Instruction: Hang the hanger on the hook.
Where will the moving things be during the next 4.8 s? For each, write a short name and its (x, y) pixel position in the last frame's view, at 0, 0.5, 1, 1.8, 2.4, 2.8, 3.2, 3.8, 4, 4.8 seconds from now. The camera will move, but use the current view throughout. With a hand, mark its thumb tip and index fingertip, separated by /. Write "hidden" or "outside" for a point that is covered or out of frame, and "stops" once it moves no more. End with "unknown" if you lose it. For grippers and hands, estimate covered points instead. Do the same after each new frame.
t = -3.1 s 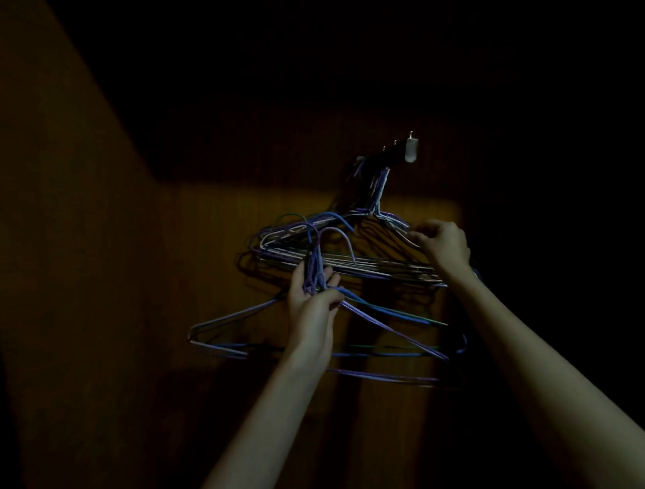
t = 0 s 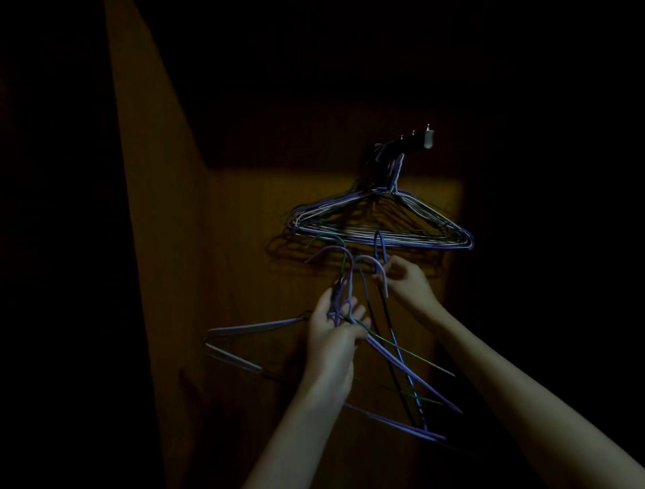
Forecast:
blue hanger: hidden hidden (387, 350) (383, 333) (413, 256) (411, 218) (394, 217) (385, 219) stops
thin green wire hanger: hidden hidden (334, 413) (356, 345) (381, 281) (376, 261) (362, 251) (360, 258) (361, 261) (359, 282)
pale lavender hanger: hidden hidden (323, 418) (358, 359) (376, 295) (373, 273) (360, 262) (359, 269) (359, 272) (355, 295)
purple hanger: hidden hidden (324, 423) (356, 365) (377, 298) (372, 276) (359, 265) (358, 272) (358, 275) (353, 299)

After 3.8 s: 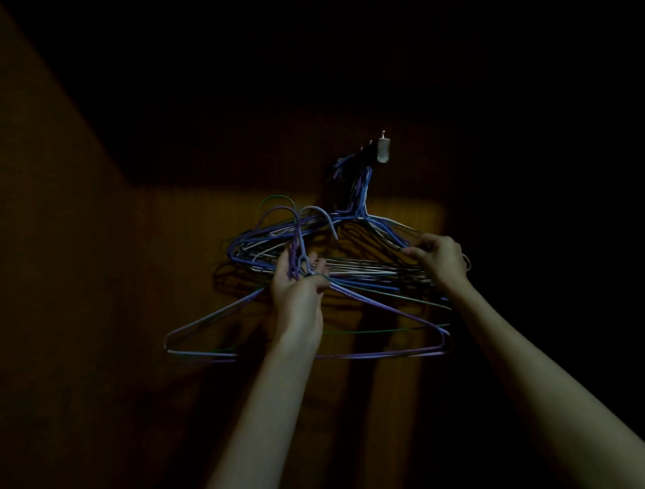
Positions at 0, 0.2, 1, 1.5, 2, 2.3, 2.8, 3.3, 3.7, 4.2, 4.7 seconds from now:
thin green wire hanger: (305, 305) (305, 308) (300, 339) (322, 311) (359, 264) (374, 255) (364, 253) (357, 255) (357, 253) (346, 256) (346, 256)
pale lavender hanger: (305, 319) (303, 324) (290, 361) (286, 360) (313, 333) (318, 326) (319, 312) (316, 299) (319, 305) (312, 321) (309, 341)
purple hanger: (303, 323) (301, 328) (288, 366) (282, 366) (308, 337) (313, 330) (314, 316) (312, 304) (315, 310) (309, 325) (306, 346)
left hand: (326, 288)/(291, 248) (324, 294)/(292, 250) (315, 327)/(281, 272) (309, 325)/(275, 268) (343, 299)/(306, 240) (347, 294)/(312, 238) (345, 281)/(311, 232) (339, 270)/(309, 225) (340, 276)/(310, 232) (338, 292)/(307, 245) (339, 303)/(308, 249)
right hand: (401, 248)/(406, 250) (406, 251)/(412, 242) (357, 325)/(360, 333) (384, 307)/(383, 312) (432, 273)/(429, 270) (454, 259)/(451, 254) (436, 246)/(432, 240) (415, 243)/(414, 244) (412, 246)/(414, 243) (397, 274)/(397, 267) (374, 307)/(370, 312)

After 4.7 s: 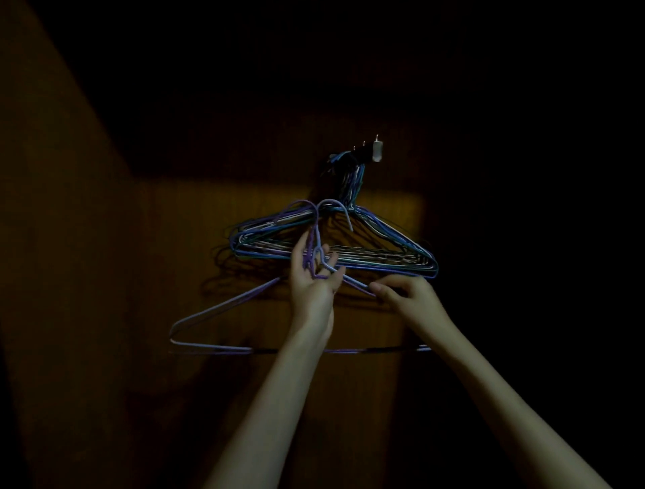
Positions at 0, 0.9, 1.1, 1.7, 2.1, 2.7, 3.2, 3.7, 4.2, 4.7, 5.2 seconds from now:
pale lavender hanger: (314, 313) (338, 360) (334, 379) (337, 379) (342, 405) (348, 388) (329, 358) (357, 309) (365, 238) (351, 233) (347, 241)
purple hanger: (312, 317) (311, 375) (301, 401) (294, 445) (292, 451) (299, 427) (292, 387) (308, 359) (315, 301) (317, 278) (315, 288)
left hand: (340, 280)/(311, 235) (348, 332)/(319, 274) (346, 356)/(322, 291) (339, 401)/(326, 318) (338, 406)/(328, 321) (332, 393)/(320, 328) (327, 348)/(305, 297) (347, 311)/(322, 256) (349, 258)/(324, 213) (343, 242)/(322, 204) (341, 251)/(319, 215)
right hand: (368, 283)/(364, 288) (360, 306)/(355, 298) (350, 320)/(343, 306) (350, 326)/(339, 317) (344, 325)/(344, 312) (343, 325)/(345, 325) (377, 329)/(389, 333) (423, 290)/(423, 285) (422, 222)/(419, 222) (395, 214)/(395, 215) (386, 226)/(386, 225)

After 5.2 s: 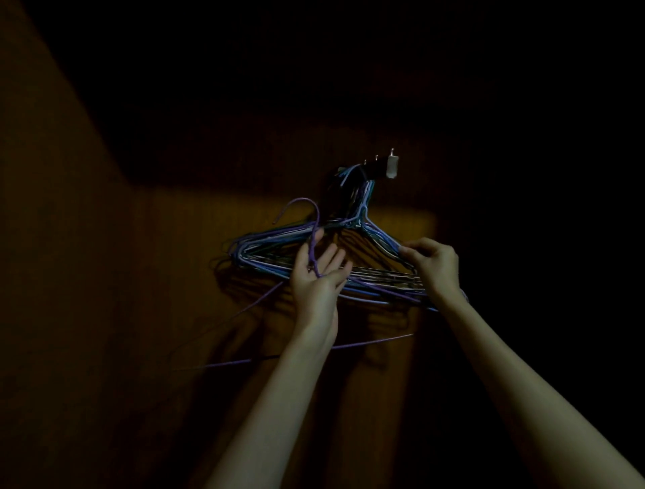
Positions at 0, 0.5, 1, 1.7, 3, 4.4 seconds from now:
purple hanger: (317, 315) (315, 325) (328, 351) (375, 282) (365, 256) (354, 264)
left hand: (348, 274)/(324, 234) (349, 281)/(324, 240) (370, 293)/(339, 252) (359, 265)/(340, 225) (356, 237)/(341, 215) (357, 293)/(351, 249)
right hand: (398, 247)/(397, 246) (396, 268)/(395, 261) (406, 323)/(406, 317) (468, 269)/(464, 265) (432, 243)/(428, 240) (405, 294)/(426, 254)

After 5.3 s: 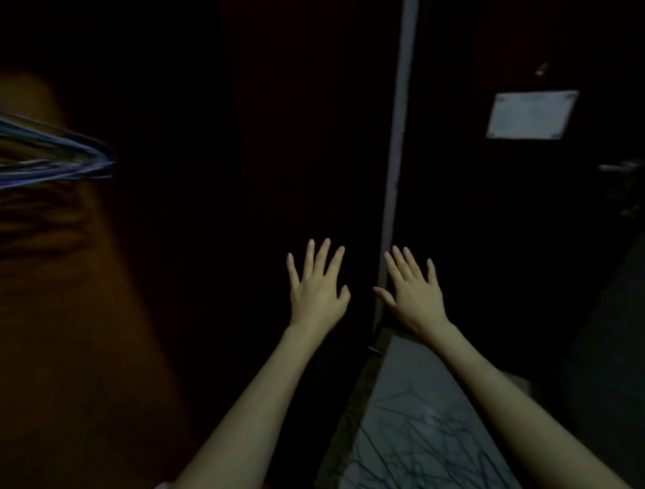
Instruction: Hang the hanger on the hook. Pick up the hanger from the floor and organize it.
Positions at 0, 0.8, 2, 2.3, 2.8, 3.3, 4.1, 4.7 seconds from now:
left hand: (346, 279)/(340, 240) (498, 377)/(494, 345) (418, 484)/(418, 464) outside/(404, 488) outside outside outside outside
right hand: (375, 283)/(388, 247) (532, 394)/(542, 370) outside/(451, 484) outside outside outside outside outside

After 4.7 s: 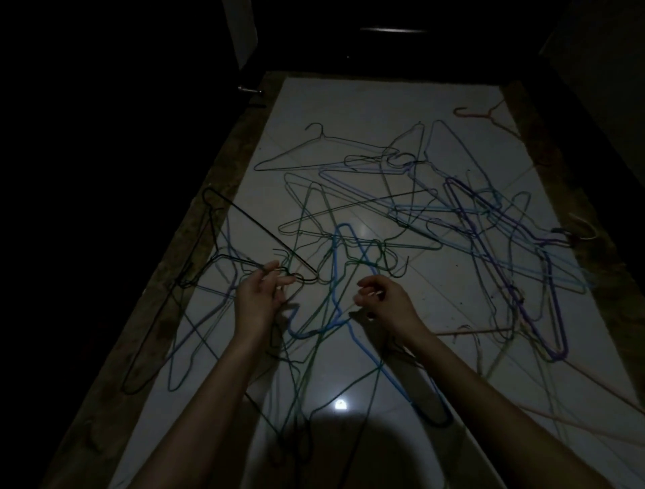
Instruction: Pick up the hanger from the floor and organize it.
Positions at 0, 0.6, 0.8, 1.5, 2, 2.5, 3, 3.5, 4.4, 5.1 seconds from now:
dark green wire hanger: (282, 338) (256, 312) (243, 293) (244, 291) (245, 294) (241, 294) (264, 315) (302, 325) (411, 294) (456, 220)
dark green wire hanger: (348, 232) (348, 232) (343, 235) (356, 221) (348, 221) (354, 236) (344, 248) (364, 239) (435, 205) (450, 185)
left hand: (274, 272)/(286, 266) (267, 267)/(280, 267) (261, 262)/(274, 262) (255, 263)/(269, 264) (254, 262)/(270, 263) (248, 248)/(262, 250) (255, 243)/(265, 246) (304, 239)/(309, 237) (359, 210)/(371, 206) (414, 195)/(413, 190)
right hand: (357, 298)/(357, 289) (336, 265)/(341, 246) (333, 257)/(338, 235) (341, 256)/(345, 232) (334, 247)/(337, 219) (353, 254)/(351, 234) (351, 255)/(349, 253) (381, 219)/(383, 219) (463, 177)/(462, 172) (474, 144)/(477, 141)

